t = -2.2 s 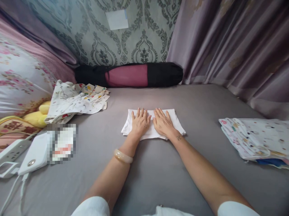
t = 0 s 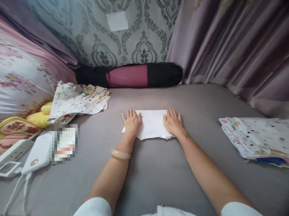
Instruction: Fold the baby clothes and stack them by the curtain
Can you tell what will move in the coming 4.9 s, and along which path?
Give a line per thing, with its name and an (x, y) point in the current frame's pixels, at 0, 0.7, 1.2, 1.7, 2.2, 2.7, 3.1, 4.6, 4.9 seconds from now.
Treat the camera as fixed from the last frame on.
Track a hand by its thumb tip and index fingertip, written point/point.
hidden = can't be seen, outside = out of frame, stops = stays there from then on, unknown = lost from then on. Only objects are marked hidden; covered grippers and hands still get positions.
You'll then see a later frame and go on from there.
left hand: (140, 114)/(135, 111) (137, 115)/(133, 111) (143, 115)/(140, 111) (146, 115)/(144, 110) (150, 119)/(148, 113) (137, 108)/(139, 110) (127, 105)/(130, 107) (109, 108)/(111, 107) (117, 105)/(121, 106)
right hand: (165, 115)/(167, 110) (167, 115)/(171, 110) (162, 116)/(165, 110) (159, 117)/(161, 111) unknown

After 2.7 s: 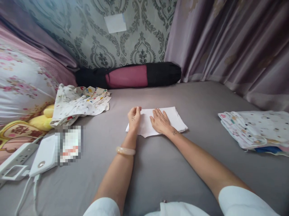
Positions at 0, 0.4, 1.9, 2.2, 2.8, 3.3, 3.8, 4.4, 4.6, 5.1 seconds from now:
left hand: (139, 107)/(141, 109) (130, 105)/(132, 106) (112, 108)/(114, 107) (120, 105)/(123, 105) (146, 116)/(147, 113) (149, 117)/(147, 113) stops
right hand: (151, 117)/(153, 110) (150, 117)/(152, 111) (129, 123)/(131, 115) (132, 122)/(132, 115) (150, 119)/(152, 112) (156, 118)/(157, 111) (160, 116)/(162, 110) (160, 116)/(164, 111) unknown

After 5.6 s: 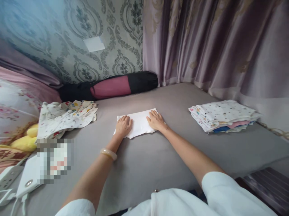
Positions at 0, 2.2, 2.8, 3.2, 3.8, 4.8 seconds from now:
folded plain white baby garment: (140, 123) (150, 117) (179, 110) (217, 104) (265, 100) (236, 107)
left hand: (131, 120)/(131, 119) (138, 110)/(131, 112) (164, 104)/(158, 107) (189, 102)/(183, 106) (213, 103)/(205, 106) (171, 123)/(172, 124)
right hand: (147, 118)/(149, 113) (170, 114)/(168, 115) (196, 102)/(193, 106) (228, 97)/(227, 94) (259, 96)/(257, 90) (244, 105)/(245, 109)

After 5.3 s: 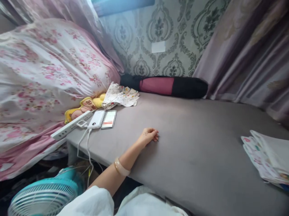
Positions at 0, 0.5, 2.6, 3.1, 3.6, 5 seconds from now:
cream printed long-sleeve baby shirt: (118, 97) (118, 97) hidden (122, 91) (143, 99) (186, 128)

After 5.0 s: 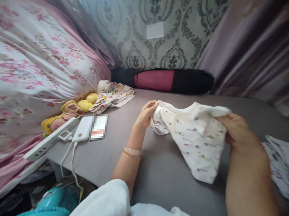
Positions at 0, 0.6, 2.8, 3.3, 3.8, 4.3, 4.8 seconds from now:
cream printed long-sleeve baby shirt: (192, 135) (177, 136) (189, 106) (199, 104) (189, 101) (194, 99) (192, 102)
left hand: (161, 104)/(157, 104) (164, 113)/(161, 114) (161, 76)/(158, 78) (164, 74)/(160, 75) unknown
right hand: (212, 113)/(206, 113) (198, 127)/(196, 129) (251, 83)/(243, 86) (251, 80)/(242, 85) (245, 83)/(238, 87) (263, 73)/(251, 77) (255, 81)/(245, 84)

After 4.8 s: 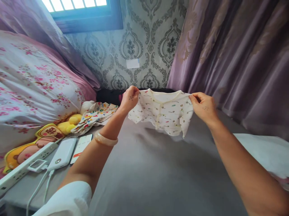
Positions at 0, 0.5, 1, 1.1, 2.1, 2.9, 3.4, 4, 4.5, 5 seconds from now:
cream printed long-sleeve baby shirt: (161, 112) (160, 115) (154, 146) (156, 145) (154, 139) (154, 137) stops
left hand: (138, 93)/(139, 94) (133, 95)/(135, 95) (132, 110)/(134, 111) (135, 119)/(138, 120) (141, 119)/(141, 119) (133, 122)/(132, 124) (123, 133)/(119, 134) (116, 124)/(116, 124) (127, 130)/(126, 133) (135, 145)/(130, 149)
right hand: (190, 96)/(188, 97) (193, 100)/(191, 101) (182, 113)/(182, 115) (177, 119)/(175, 122) (169, 121)/(170, 122) (176, 126)/(178, 127) (189, 140)/(187, 137) (193, 128)/(193, 128) (191, 129)/(189, 129) (174, 150)/(179, 157)

